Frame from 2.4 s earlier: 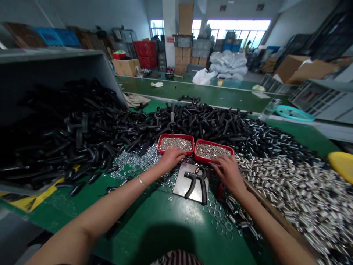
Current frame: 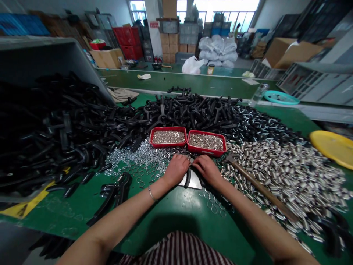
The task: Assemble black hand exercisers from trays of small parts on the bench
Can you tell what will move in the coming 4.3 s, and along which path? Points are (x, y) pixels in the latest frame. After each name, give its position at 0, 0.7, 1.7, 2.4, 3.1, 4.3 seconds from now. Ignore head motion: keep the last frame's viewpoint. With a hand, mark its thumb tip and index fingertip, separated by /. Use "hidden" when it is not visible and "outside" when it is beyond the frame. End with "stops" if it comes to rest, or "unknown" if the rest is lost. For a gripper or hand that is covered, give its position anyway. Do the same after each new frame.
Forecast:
wooden-handled hammer: (258, 186) (258, 186) (252, 190) (215, 183) (226, 194) (218, 170)
left hand: (190, 164)/(188, 165) (186, 167)/(187, 164) (166, 135)/(166, 135) (186, 152)/(187, 155) (192, 156)/(192, 158) (189, 172)/(190, 171)
right hand: (193, 164)/(193, 165) (191, 165)/(192, 165) (239, 177)/(241, 179) (207, 174)/(210, 182) (219, 175)/(215, 183) (207, 161)/(210, 169)

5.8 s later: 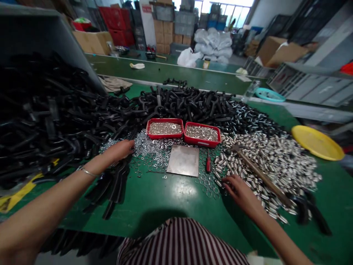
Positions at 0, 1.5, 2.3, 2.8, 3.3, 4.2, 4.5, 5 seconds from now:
black exerciser handle: hidden hidden hidden hidden hidden (185, 171) (183, 175) (181, 160)
silver metal spring: hidden (205, 144) (198, 150) (200, 146) (201, 148) (206, 158) (199, 160) (184, 143)
left hand: (134, 151)/(134, 150) (196, 147)/(194, 147) (194, 149)/(194, 147) (145, 137)/(149, 136) (97, 155)/(109, 152) (192, 165)/(194, 158) (192, 172)/(194, 164) (188, 146)/(187, 149)
right hand: (225, 184)/(221, 183) (207, 139)/(205, 141) (198, 149)/(195, 151) (199, 148)/(199, 145) (197, 147)/(199, 146) (204, 159)/(205, 157) (197, 162)/(199, 161) (199, 166)/(200, 167)

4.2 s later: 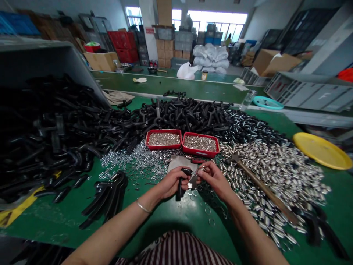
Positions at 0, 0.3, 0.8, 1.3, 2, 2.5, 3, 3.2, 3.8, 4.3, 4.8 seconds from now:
black exerciser handle: (181, 184) (179, 189) (177, 173) (178, 168) (185, 165) (184, 169) (183, 171) (183, 173) (187, 179) (181, 180) (187, 174)
silver metal spring: (201, 171) (195, 172) (180, 156) (177, 154) (183, 157) (183, 157) (178, 156) (177, 156) (180, 160) (178, 159) (181, 152)
left hand: (188, 178)/(190, 170) (188, 185)/(190, 177) (184, 159)/(183, 161) (184, 155)/(184, 159) (187, 159)/(189, 159) (188, 158)/(189, 160) (182, 158)/(183, 161) (183, 157)/(184, 161) (187, 161)/(188, 163) (185, 160)/(185, 164) (185, 154)/(184, 157)
right hand: (200, 172)/(201, 170) (193, 175)/(196, 173) (196, 179)/(197, 179) (202, 189)/(202, 191) (192, 163)/(192, 166) (190, 171)/(187, 164) (231, 139)/(233, 138) (224, 136)/(228, 135) (195, 166)/(197, 159) (195, 176)/(190, 170) (188, 161)/(187, 169)

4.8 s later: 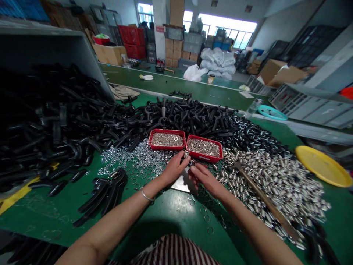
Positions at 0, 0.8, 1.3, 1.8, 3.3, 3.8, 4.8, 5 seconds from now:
wooden-handled hammer: (263, 198) (263, 198) (263, 198) (263, 198) (239, 195) (224, 186) (226, 193) (226, 193)
black exerciser handle: (190, 179) (189, 181) (190, 177) (190, 174) (185, 170) (185, 171) (201, 179) (197, 188)
silver metal spring: (186, 155) (186, 160) (186, 163) hidden hidden hidden hidden hidden
left hand: (190, 158)/(189, 161) (189, 162)/(189, 162) (189, 166)/(189, 167) (191, 170)/(192, 172) (186, 161)/(185, 162) (190, 167)/(187, 165) (206, 187)/(205, 166) (191, 151)/(193, 146)
right hand: (193, 165)/(190, 174) (193, 170)/(189, 183) (190, 177)/(189, 184) (197, 188)/(196, 194) (227, 185)/(227, 186) (214, 180)/(212, 178) (206, 167)/(198, 169) (207, 169)/(201, 171)

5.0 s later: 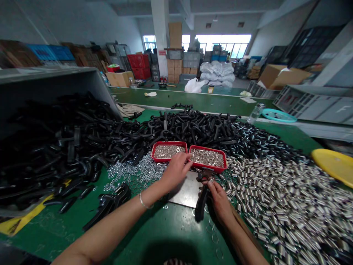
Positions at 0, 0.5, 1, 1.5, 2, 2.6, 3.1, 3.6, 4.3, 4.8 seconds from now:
black exerciser handle: (201, 202) (201, 203) (201, 205) (201, 205) (199, 205) (192, 212) (191, 192) stops
black hooked exerciser handle: hidden hidden (195, 164) (185, 197) (192, 199) (190, 194) (178, 187) (178, 187) (182, 182) (185, 179)
left hand: (192, 163)/(193, 158) (182, 133)/(182, 134) (200, 168)/(201, 160) (195, 176)/(196, 182) (194, 179)/(196, 180) (200, 204)/(190, 190) (196, 160)/(192, 161) (196, 152)/(197, 153) (186, 183)/(185, 184) (186, 183)/(186, 185)
right hand: (209, 182)/(203, 184) (206, 184)/(205, 189) (206, 184)/(205, 189) (201, 181)/(203, 185) (199, 182)/(202, 188) (192, 193)/(190, 195) (207, 157)/(208, 157) (204, 155)/(202, 154) (202, 156)/(200, 156) (196, 176)/(197, 178)

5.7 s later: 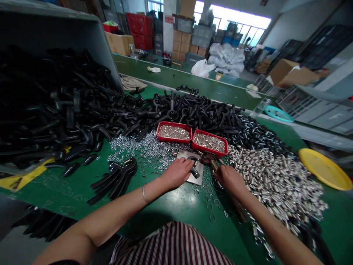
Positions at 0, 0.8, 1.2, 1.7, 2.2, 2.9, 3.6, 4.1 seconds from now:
wooden-handled hammer: (227, 185) (225, 183) (228, 186) (246, 186) (244, 188) (242, 191) (242, 191) hidden
small red-handled tool: hidden (209, 162) (209, 162) (209, 162) (215, 150) (203, 152) (211, 159) hidden
black exerciser handle: (194, 172) (195, 172) (196, 172) (190, 162) (188, 166) (186, 168) stops
black hooked exerciser handle: (189, 160) (190, 162) (192, 160) (197, 172) (196, 170) stops
left hand: (191, 173)/(194, 164) (189, 172)/(189, 151) (191, 171)/(193, 153) (190, 167)/(191, 155) (190, 168)/(187, 161) (190, 169)/(187, 160) (176, 137)/(177, 138) (170, 132)/(170, 133)
right hand: (218, 175)/(221, 175) (213, 177)/(209, 171) (218, 181)/(218, 176) (219, 169)/(215, 163) (210, 152)/(212, 152) (197, 154)/(201, 155) (214, 161)/(216, 160) (182, 135)/(182, 136)

